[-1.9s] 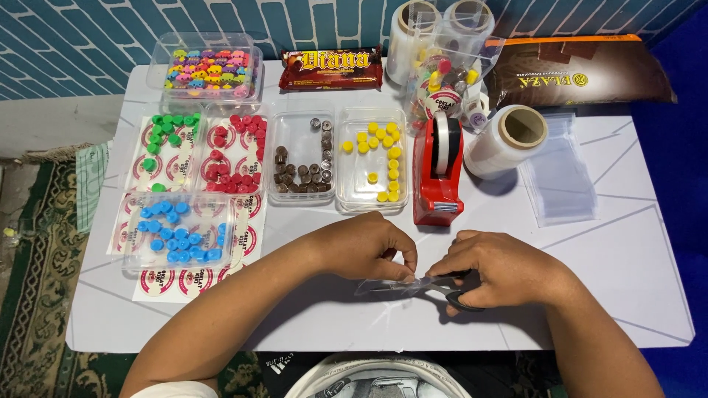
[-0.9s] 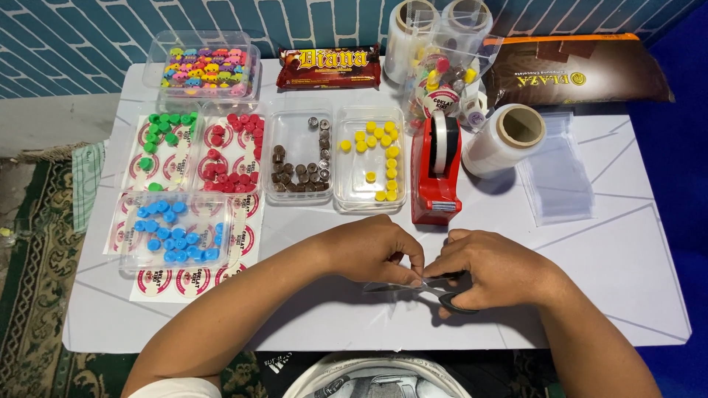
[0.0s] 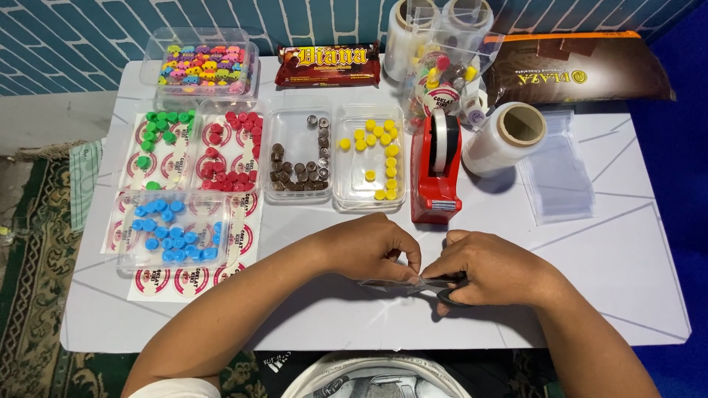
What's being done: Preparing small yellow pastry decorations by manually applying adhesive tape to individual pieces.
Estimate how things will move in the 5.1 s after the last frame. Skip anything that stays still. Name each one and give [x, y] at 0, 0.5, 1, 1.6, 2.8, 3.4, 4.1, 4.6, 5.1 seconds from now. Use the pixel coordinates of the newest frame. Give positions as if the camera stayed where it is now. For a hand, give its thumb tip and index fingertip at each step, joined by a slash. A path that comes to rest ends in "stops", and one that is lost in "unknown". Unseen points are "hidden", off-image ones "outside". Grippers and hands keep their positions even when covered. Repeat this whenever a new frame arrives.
black-handled scissors: [428, 286] [427, 287] [443, 266] [424, 256] hidden [472, 254] stops
small clear plastic wrapper piece: [396, 287] [397, 288] [345, 250] [343, 245] [380, 257] [382, 262] [384, 252] stops
left hand: [411, 276]/[411, 276] [412, 276]/[412, 276] [364, 226]/[366, 222] [358, 219]/[356, 217] [373, 252]/[372, 248] [377, 262]/[372, 261] [373, 243]/[379, 247] [375, 242]/[382, 248] [377, 248]/[388, 251]
right hand: [431, 318]/[417, 287] [428, 305]/[415, 280] [468, 285]/[457, 262] [441, 275]/[438, 266] [403, 239]/[403, 252] [395, 249]/[387, 245] [398, 243]/[392, 234] [398, 248]/[393, 239] [393, 247]/[390, 244]

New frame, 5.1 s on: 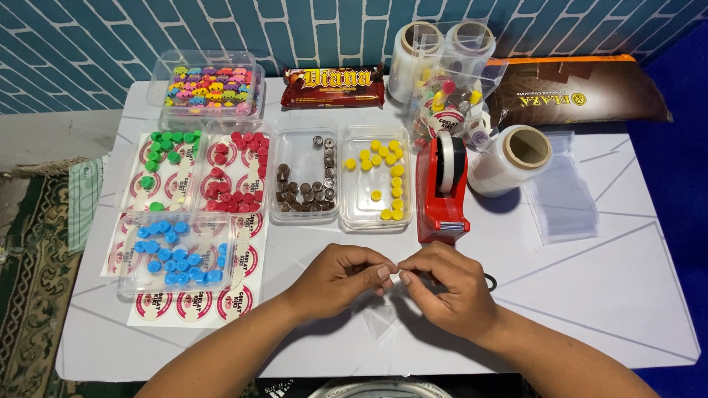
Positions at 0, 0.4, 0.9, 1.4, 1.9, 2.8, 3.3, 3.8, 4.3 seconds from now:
black-handled scissors: [491, 282] [491, 282] [491, 282] [491, 282] [491, 282] [491, 282] [444, 283] [454, 296] [458, 295]
small clear plastic wrapper piece: [395, 277] [396, 279] [399, 280] [398, 285] [394, 274] [392, 274] [377, 278] [375, 281] [376, 291]
left hand: [388, 272]/[399, 275] [390, 276]/[399, 280] [395, 285]/[400, 289] [390, 278]/[396, 284] [386, 264]/[387, 271] [382, 261]/[374, 263] [384, 264]/[369, 262] [382, 265]/[369, 262] [380, 279]/[371, 270]
right hand: [405, 272]/[401, 269] [406, 274]/[403, 275] [408, 279]/[414, 286] [415, 275]/[402, 252] [406, 269]/[403, 269] [404, 267]/[404, 271] [465, 287]/[452, 263] [494, 312]/[473, 298] [493, 306]/[465, 275]

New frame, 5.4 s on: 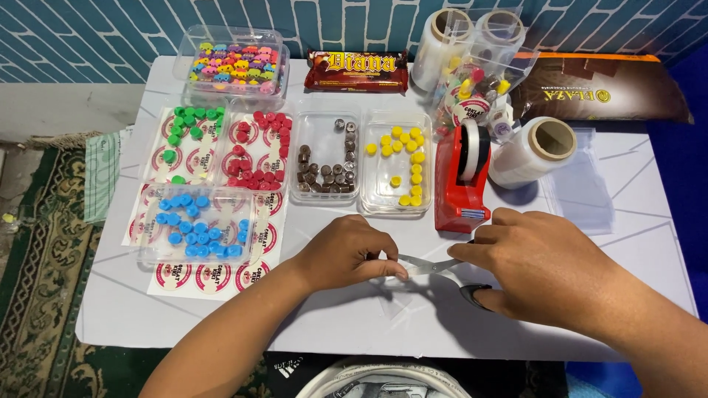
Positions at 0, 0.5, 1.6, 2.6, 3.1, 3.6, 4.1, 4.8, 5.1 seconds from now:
black-handled scissors: [442, 269] [440, 267] [449, 269] [440, 268] [440, 267] [452, 271] [491, 270] [508, 273] [508, 273]
small clear plastic wrapper piece: [396, 281] [396, 280] [392, 264] [391, 262] [391, 262] [385, 248] [379, 237] [387, 244] [398, 256]
left hand: [404, 278]/[392, 265] [406, 277]/[392, 269] [401, 256]/[387, 247] [400, 253]/[386, 246] [399, 252]/[386, 244] [393, 238]/[382, 236] [389, 226]/[378, 231] [394, 228]/[388, 241] [407, 238]/[401, 249]
right hand: [477, 295]/[456, 254] [471, 284]/[457, 260] [485, 281]/[461, 268] [466, 287]/[455, 270] [464, 286]/[455, 271] [483, 296]/[466, 276] [513, 295]/[507, 268] [447, 289]/[445, 265] [402, 252]/[396, 239]

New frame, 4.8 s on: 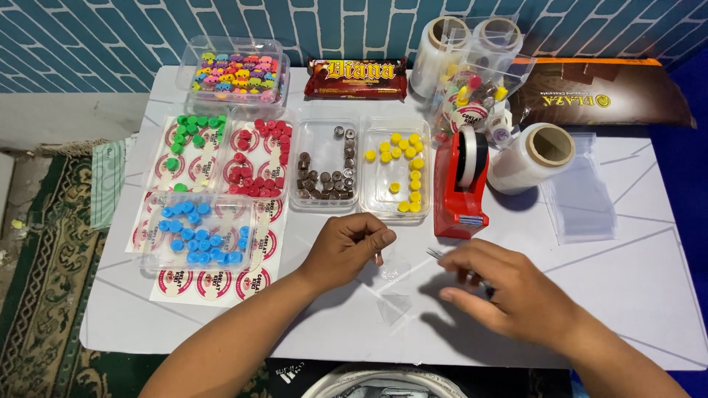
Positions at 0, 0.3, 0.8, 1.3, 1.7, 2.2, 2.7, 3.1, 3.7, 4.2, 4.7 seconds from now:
small clear plastic wrapper piece: [385, 250] [396, 263] [410, 261] [412, 257] [414, 258] [413, 261] [413, 264] [416, 267] [412, 262] stops
small round yellow candy: [404, 207] [404, 207] [404, 207] [404, 207] [404, 207] [404, 207] [391, 203] [401, 245] [409, 256] stops
left hand: [392, 235]/[386, 247] [404, 244]/[399, 255] [402, 254]/[396, 249] [399, 253]/[394, 255] [392, 225]/[386, 229] [395, 193]/[393, 186] [383, 205]/[393, 193] [394, 249]/[406, 236] [401, 261]/[410, 248] [401, 271]/[413, 246] [403, 258]/[412, 245]
right hand: [444, 295]/[442, 271] [400, 258]/[393, 245] [422, 251]/[417, 255] [424, 250]/[419, 253] [425, 247]/[421, 251] [423, 252]/[419, 255] [425, 253]/[421, 258] [433, 257]/[432, 256] [420, 259]/[422, 252] [418, 256]/[425, 251] [419, 258]/[417, 238]

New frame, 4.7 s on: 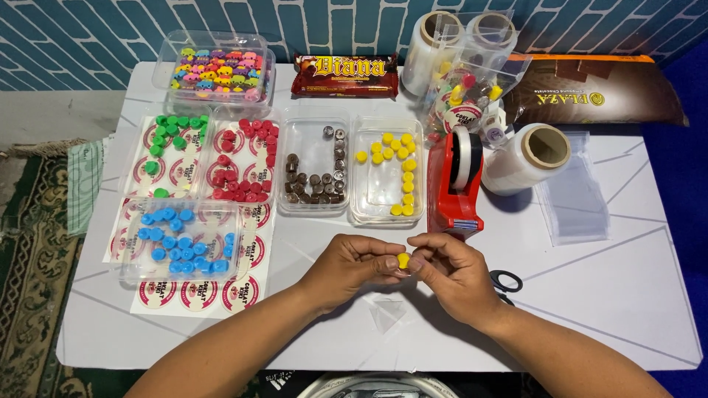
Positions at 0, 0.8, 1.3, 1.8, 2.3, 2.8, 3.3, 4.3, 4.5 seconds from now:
small clear plastic wrapper piece: [405, 264] [406, 262] [404, 262] [404, 260] [407, 274] [410, 283] [411, 281] [405, 265] [405, 263]
small round yellow candy: [404, 261] [405, 263] [402, 264] [402, 263] [406, 282] [409, 290] [410, 288] [407, 264] [408, 263]
left hand: [396, 264]/[405, 250] [395, 264]/[403, 252] [393, 261]/[403, 246] [393, 262]/[398, 251] [399, 279]/[407, 264] [403, 289]/[415, 256] [403, 287]/[408, 271] [398, 266]/[398, 265] [399, 265]/[401, 264]
right hand: [413, 263]/[410, 243] [419, 258]/[416, 261] [419, 259]/[414, 263] [419, 254]/[416, 258] [416, 265]/[414, 268] [409, 272]/[420, 266] [406, 270]/[428, 267] [399, 275]/[403, 256] [405, 273]/[407, 256]

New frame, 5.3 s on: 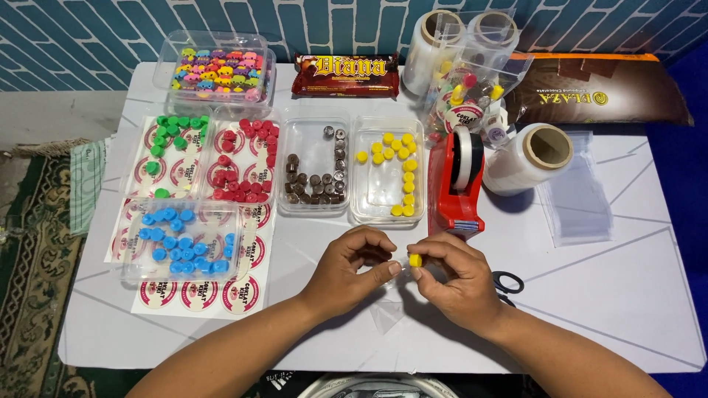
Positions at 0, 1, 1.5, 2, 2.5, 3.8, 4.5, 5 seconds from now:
small round yellow candy: [415, 260] [413, 262] [413, 262] [417, 266] [410, 265] [404, 262] [407, 271] [404, 266]
left hand: [397, 267]/[394, 251] [399, 263]/[401, 266] [396, 272]/[404, 270] [408, 282]/[414, 270] [404, 269]/[412, 268] [402, 272]/[408, 253] [389, 272]/[408, 263] [403, 274]/[404, 258]
right hand: [412, 268]/[411, 249] [415, 268]/[409, 255] [417, 268]/[410, 252] [414, 276]/[407, 256] [407, 275]/[404, 243] [408, 276]/[407, 265] [412, 265]/[410, 277] [411, 268]/[408, 256]

